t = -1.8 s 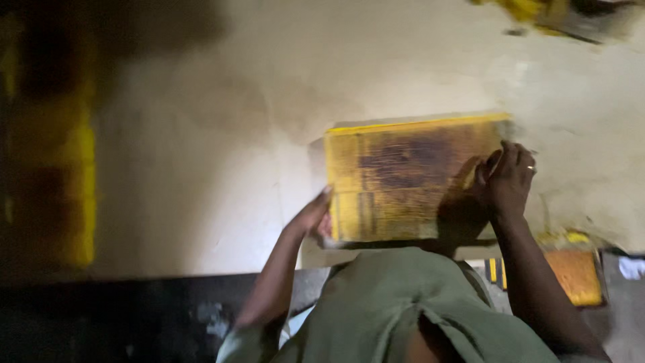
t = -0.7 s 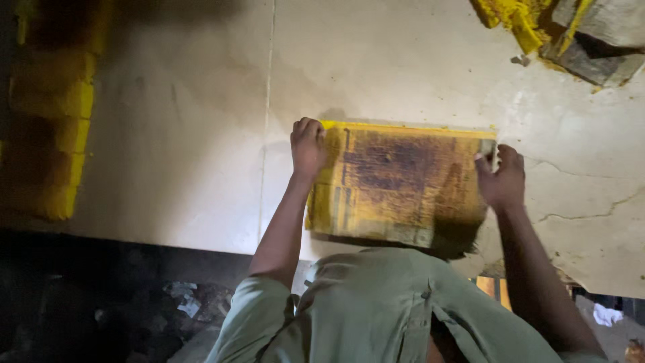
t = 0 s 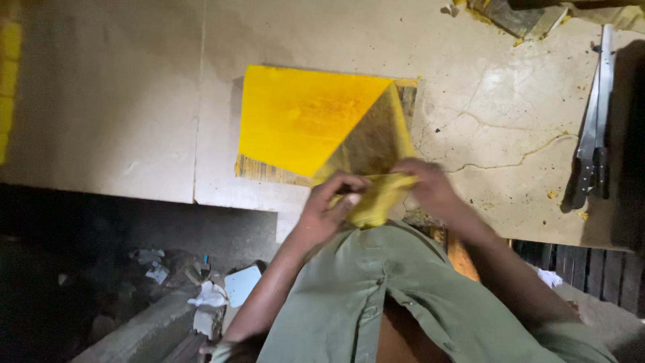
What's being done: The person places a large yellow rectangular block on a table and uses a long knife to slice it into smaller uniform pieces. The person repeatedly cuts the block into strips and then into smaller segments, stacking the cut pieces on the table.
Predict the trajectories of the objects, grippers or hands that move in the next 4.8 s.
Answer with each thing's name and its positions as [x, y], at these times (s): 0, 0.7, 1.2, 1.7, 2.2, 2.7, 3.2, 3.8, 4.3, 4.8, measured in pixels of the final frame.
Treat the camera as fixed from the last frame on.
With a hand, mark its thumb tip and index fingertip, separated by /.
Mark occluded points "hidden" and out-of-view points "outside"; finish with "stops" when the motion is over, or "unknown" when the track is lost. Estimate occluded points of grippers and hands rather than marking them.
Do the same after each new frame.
large yellow cake slab: [324, 129] [323, 119] [360, 125] [357, 132] [360, 132] [353, 136] [341, 137] [341, 137] [351, 137] [352, 130]
stained baking paper sheet: [371, 159] [524, 75] hidden hidden hidden hidden hidden hidden hidden hidden
torn baking paper strip: hidden [307, 182] [356, 188] [343, 187] [345, 186] [321, 229] [294, 217] hidden hidden hidden
left hand: [355, 198]/[359, 189] [271, 152]/[272, 142] [337, 152]/[339, 141] [379, 209]/[380, 197] [369, 222]/[372, 209] [330, 220]/[342, 199] [248, 228]/[251, 213] [258, 189]/[260, 185] [293, 203]/[298, 193] [315, 195]/[314, 189]
right hand: [410, 183]/[396, 172] [491, 104]/[493, 99] [430, 206]/[438, 206] [410, 195]/[416, 192] [427, 204]/[427, 200] [387, 284]/[393, 278] [340, 203]/[342, 197] [398, 179]/[397, 177] [354, 200]/[354, 190] [358, 197]/[356, 195]

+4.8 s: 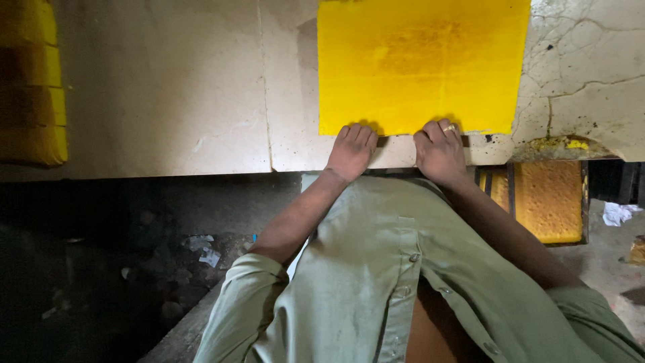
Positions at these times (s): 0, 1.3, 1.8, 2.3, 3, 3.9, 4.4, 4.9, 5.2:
left hand: [372, 146]/[370, 139] [377, 142]/[379, 134] [379, 164]/[390, 152] [422, 146]/[423, 139] [424, 179]/[431, 171] [271, 137]/[252, 115] [317, 137]/[289, 133] [431, 155]/[441, 134] [308, 146]/[294, 127]
right hand: [421, 146]/[420, 144] [404, 140]/[404, 138] [408, 171]/[408, 167] [452, 143]/[451, 139] [456, 181]/[457, 173] [467, 149]/[463, 150] [472, 169]/[474, 175] [476, 117]/[458, 132] [518, 31]/[495, 41]

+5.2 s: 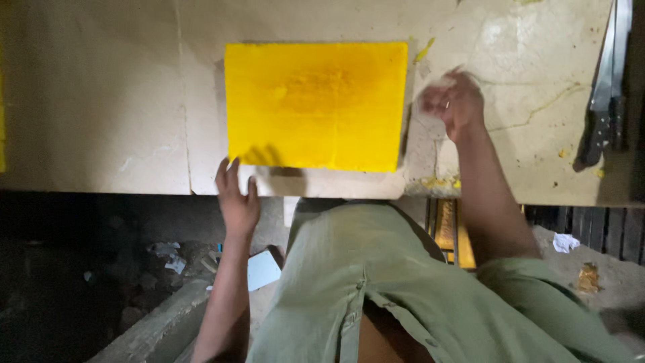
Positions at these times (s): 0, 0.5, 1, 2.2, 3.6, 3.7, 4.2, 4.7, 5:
large yellow cake slab: [315, 106] [355, 116] [349, 128] [354, 43] [340, 28] [340, 28] [332, 66] [340, 75] [334, 93]
long black-handled knife: [600, 96] [600, 96] [600, 96] [600, 96] [600, 96] [600, 96] [600, 96] [600, 96] [636, 67]
left hand: [252, 178]/[237, 159] [255, 134]/[275, 152] outside [268, 96]/[260, 82] [295, 93]/[312, 79] [311, 78]/[321, 60] [305, 21]/outside [295, 102]/[280, 75] [285, 123]/[267, 98]
right hand: [452, 76]/[435, 82] [442, 36]/[447, 25] [399, 68]/[398, 63] [415, 145]/[411, 147] [393, 8]/outside outside [382, 26]/[397, 5] [587, 91]/[604, 85] [593, 112]/[629, 90]

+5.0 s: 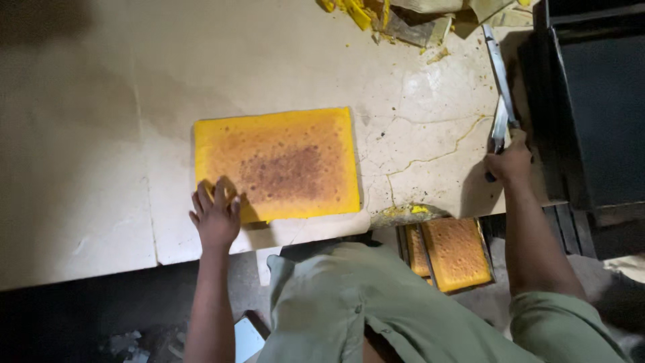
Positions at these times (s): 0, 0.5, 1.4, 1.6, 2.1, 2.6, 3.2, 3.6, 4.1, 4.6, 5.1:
large yellow cake slab: [278, 165] [287, 160] [291, 159] [291, 158] [293, 160] [287, 170] [287, 162] [301, 163] [296, 161] [285, 155] [281, 160]
long black-handled knife: [500, 126] [420, 144] [298, 134] [297, 131] [306, 129] [313, 193] [288, 153] [267, 137] [275, 143] [276, 220] [305, 165]
left hand: [236, 198]/[217, 178] [233, 198]/[211, 175] [281, 216]/[274, 175] [283, 216]/[277, 174] [286, 216]/[280, 178] [285, 217]/[279, 178] [254, 226]/[238, 184] [247, 219]/[247, 188] [257, 222]/[245, 185] [252, 206]/[239, 170] [239, 217]/[218, 178]
right hand: [489, 153]/[509, 134] [399, 195]/[411, 182] [291, 176]/[307, 153] [285, 175]/[311, 152] [296, 166]/[310, 149] [309, 229]/[318, 207] [283, 203]/[296, 184] [262, 180]/[272, 168] [270, 181]/[280, 158] [274, 259]/[284, 229] [299, 225]/[311, 209]

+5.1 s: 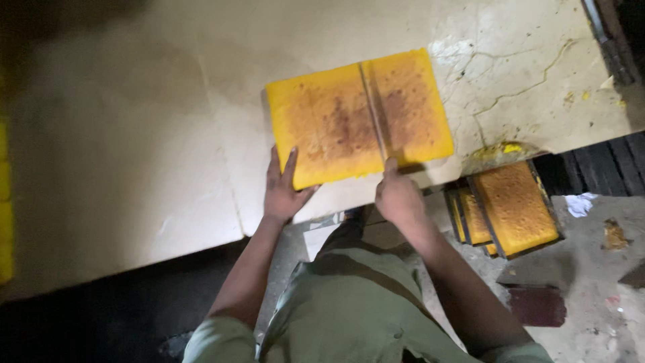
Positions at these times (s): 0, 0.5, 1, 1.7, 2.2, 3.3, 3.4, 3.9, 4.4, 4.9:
large yellow cake slab: [360, 118] [361, 112] [364, 125] [361, 121] [390, 112] [507, 76] stops
long black-handled knife: [376, 126] [394, 81] [400, 93] [421, 177] [475, 151] [428, 123] [441, 145] [449, 190] [408, 142] [409, 190]
yellow cake strip: hidden hidden hidden hidden hidden [330, 153] [330, 153] [346, 165] [353, 180] [351, 179]
left hand: [317, 188]/[293, 149] [342, 182]/[325, 134] [401, 178]/[393, 136] [398, 172]/[392, 130] [335, 142]/[314, 111] [343, 201]/[323, 191] [404, 205]/[400, 176] [390, 179]/[386, 125] [406, 170]/[395, 141] [403, 167]/[392, 139]
right hand: [382, 187]/[391, 170] [398, 131]/[408, 120] [394, 126]/[396, 108] [430, 205]/[434, 186] [435, 203]/[450, 192] [433, 171]/[431, 167] [445, 189]/[444, 187] [452, 244]/[461, 231] [420, 195]/[423, 177] [412, 249]/[424, 222]

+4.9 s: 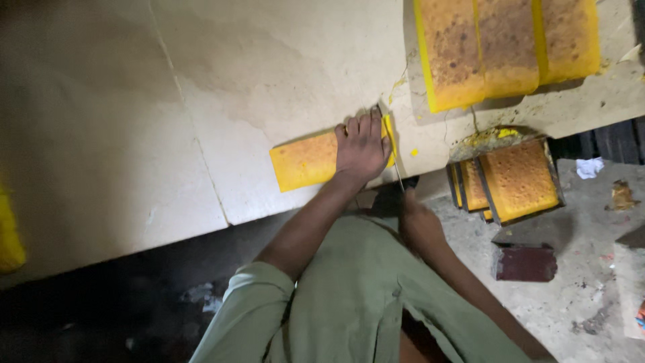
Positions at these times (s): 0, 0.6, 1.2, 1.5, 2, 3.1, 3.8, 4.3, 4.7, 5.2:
long black-handled knife: [394, 161] [441, 149] [370, 111] [323, 40] [338, 77] [360, 176] [362, 166] outside [416, 85] [407, 129]
yellow cake strip: [332, 154] [326, 158] [324, 114] [322, 113] [317, 111] [317, 109] [281, 54] [257, 20] [306, 76] [347, 146]
thin yellow cake trimming: hidden hidden hidden hidden hidden [344, 89] [344, 89] outside hidden hidden
left hand: [386, 139]/[373, 108] [385, 129]/[389, 100] [333, 75]/[319, 43] [331, 75]/[319, 45] [329, 72]/[316, 41] [333, 127]/[326, 96] [301, 126]/[307, 105] [297, 31]/outside [341, 91]/[325, 28] [373, 167]/[371, 114]
right hand: [398, 222]/[410, 194] [445, 199]/[456, 188] [384, 155]/[387, 150] [339, 101]/[348, 85] [351, 130]/[355, 112] [368, 227]/[375, 204] [398, 200]/[406, 187] [398, 62]/[406, 61] [418, 133]/[430, 124] [424, 183]/[423, 164]

